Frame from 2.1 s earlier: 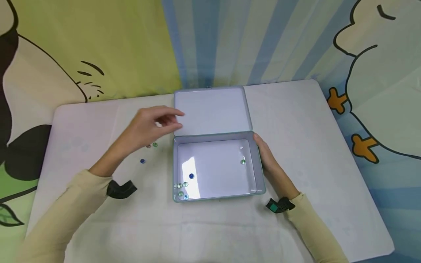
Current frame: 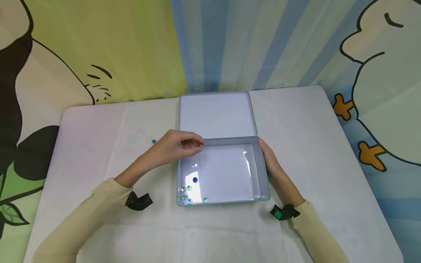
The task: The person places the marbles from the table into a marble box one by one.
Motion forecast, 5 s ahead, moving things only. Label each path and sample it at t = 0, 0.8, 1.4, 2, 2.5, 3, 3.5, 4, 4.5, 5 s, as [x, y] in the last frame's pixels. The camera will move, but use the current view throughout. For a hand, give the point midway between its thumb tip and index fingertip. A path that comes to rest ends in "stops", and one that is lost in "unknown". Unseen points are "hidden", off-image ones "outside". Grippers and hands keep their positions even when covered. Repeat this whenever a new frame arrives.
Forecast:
amber glass marble: [201, 145] [244, 157] [252, 161] [193, 196] stops
dark blue glass marble: [147, 163] [147, 163] [147, 163] [147, 163] [147, 163] [147, 163] [147, 163] [147, 160] [166, 153] [213, 146]
left hand: [199, 150] [244, 161] [252, 165] [242, 156] [143, 149] [139, 161] [146, 165] [145, 162] [165, 156] [213, 150]

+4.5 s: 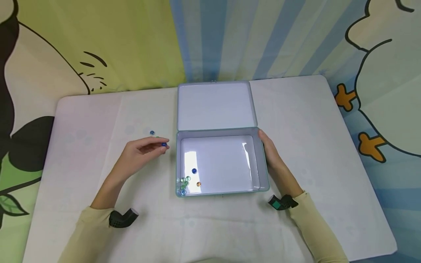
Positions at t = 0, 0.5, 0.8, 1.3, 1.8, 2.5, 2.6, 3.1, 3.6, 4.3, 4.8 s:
dark blue glass marble: [164, 145] [212, 137] [242, 139] [251, 153] [251, 153] [189, 192] stops
red-brown glass marble: [151, 139] [151, 139] [151, 139] [151, 139] [151, 139] [151, 139] [151, 139] [151, 139] [151, 139] [151, 139] [163, 136]
left hand: [163, 147] [212, 142] [242, 143] [250, 155] [251, 156] [231, 140] [209, 132] [129, 134] [142, 138] [149, 142] [160, 137]

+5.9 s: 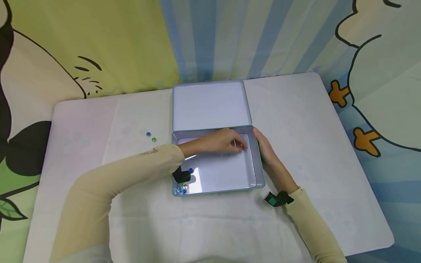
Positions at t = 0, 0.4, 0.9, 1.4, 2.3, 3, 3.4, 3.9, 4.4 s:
red-brown glass marble: [243, 147] [245, 152] [188, 187] stops
light blue glass marble: [149, 134] [149, 134] [149, 134] [149, 134] [150, 132] [156, 123] [172, 128] [179, 129] [188, 131]
left hand: [242, 149] [244, 153] [236, 147] [149, 124] [147, 134] [155, 125] [171, 130] [179, 132] [188, 134]

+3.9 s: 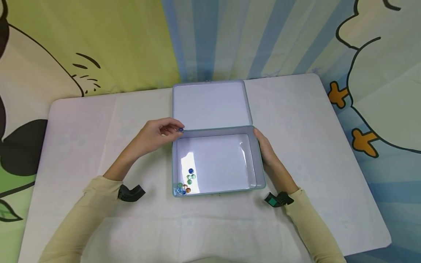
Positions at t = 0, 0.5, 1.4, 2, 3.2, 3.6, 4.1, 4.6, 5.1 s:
light blue glass marble: [181, 129] [190, 131] [239, 146] [246, 154] [234, 167] stops
green glass marble: [153, 139] [153, 139] [153, 139] [153, 139] [153, 139] [153, 139] [153, 132] [161, 133] [181, 131]
left hand: [180, 132] [188, 134] [239, 149] [245, 156] [140, 129] [149, 138] [152, 134] [160, 134] [180, 133]

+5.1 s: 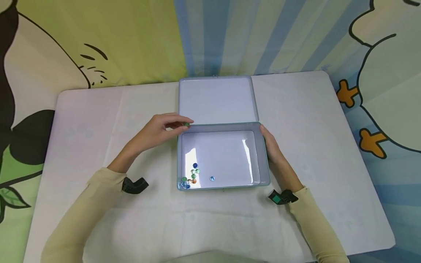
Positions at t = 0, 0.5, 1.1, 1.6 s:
green glass marble: [187, 125] [224, 135] [246, 151] [250, 154]
left hand: [186, 127] [224, 138] [248, 155] [252, 160]

